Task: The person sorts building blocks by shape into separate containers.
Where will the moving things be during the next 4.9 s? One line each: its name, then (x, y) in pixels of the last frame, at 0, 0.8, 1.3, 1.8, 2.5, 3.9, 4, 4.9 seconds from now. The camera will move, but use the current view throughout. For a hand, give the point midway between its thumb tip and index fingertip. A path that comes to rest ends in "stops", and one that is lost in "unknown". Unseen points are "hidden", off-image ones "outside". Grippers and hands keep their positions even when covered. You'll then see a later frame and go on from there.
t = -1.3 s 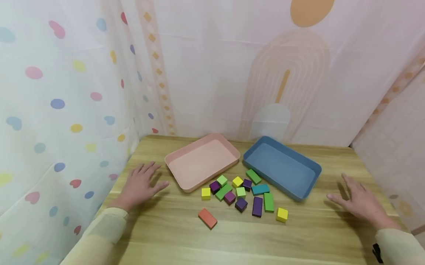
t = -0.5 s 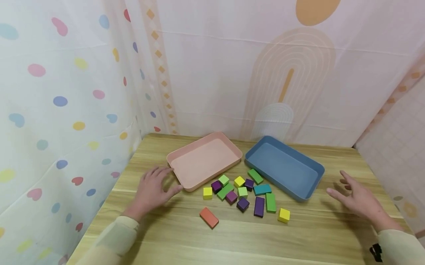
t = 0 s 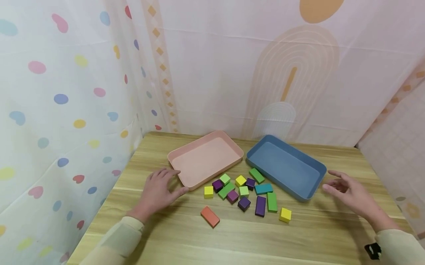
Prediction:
yellow cube: (285, 215) (285, 215) (285, 215) (285, 215) (285, 215) (276, 207) (273, 204) (244, 179)
right hand: (315, 177) (297, 191) (288, 200) (278, 211) (274, 216) (265, 207) (262, 205) (233, 181)

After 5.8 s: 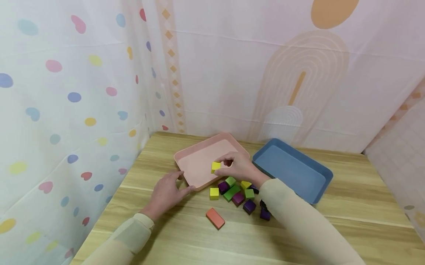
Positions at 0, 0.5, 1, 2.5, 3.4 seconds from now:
yellow cube: (216, 168) (202, 169) (198, 177) stops
right hand: (205, 168) (191, 169) (187, 177) (193, 171) (244, 177)

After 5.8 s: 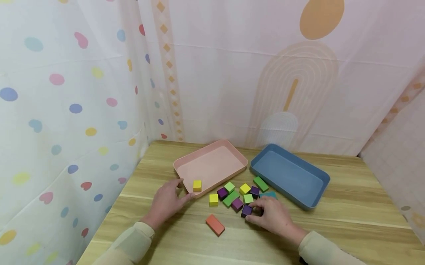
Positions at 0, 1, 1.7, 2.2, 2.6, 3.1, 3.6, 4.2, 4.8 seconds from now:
dark purple cube: (247, 211) (248, 204) (237, 178) (225, 168) (215, 170) (208, 176) (206, 178) stops
right hand: (237, 211) (238, 204) (228, 179) (216, 168) (206, 170) (199, 177) (196, 179) stops

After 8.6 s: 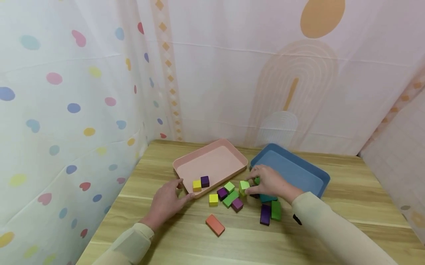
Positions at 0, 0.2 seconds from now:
light green cube: (244, 187) (240, 179)
right hand: (234, 187) (229, 179)

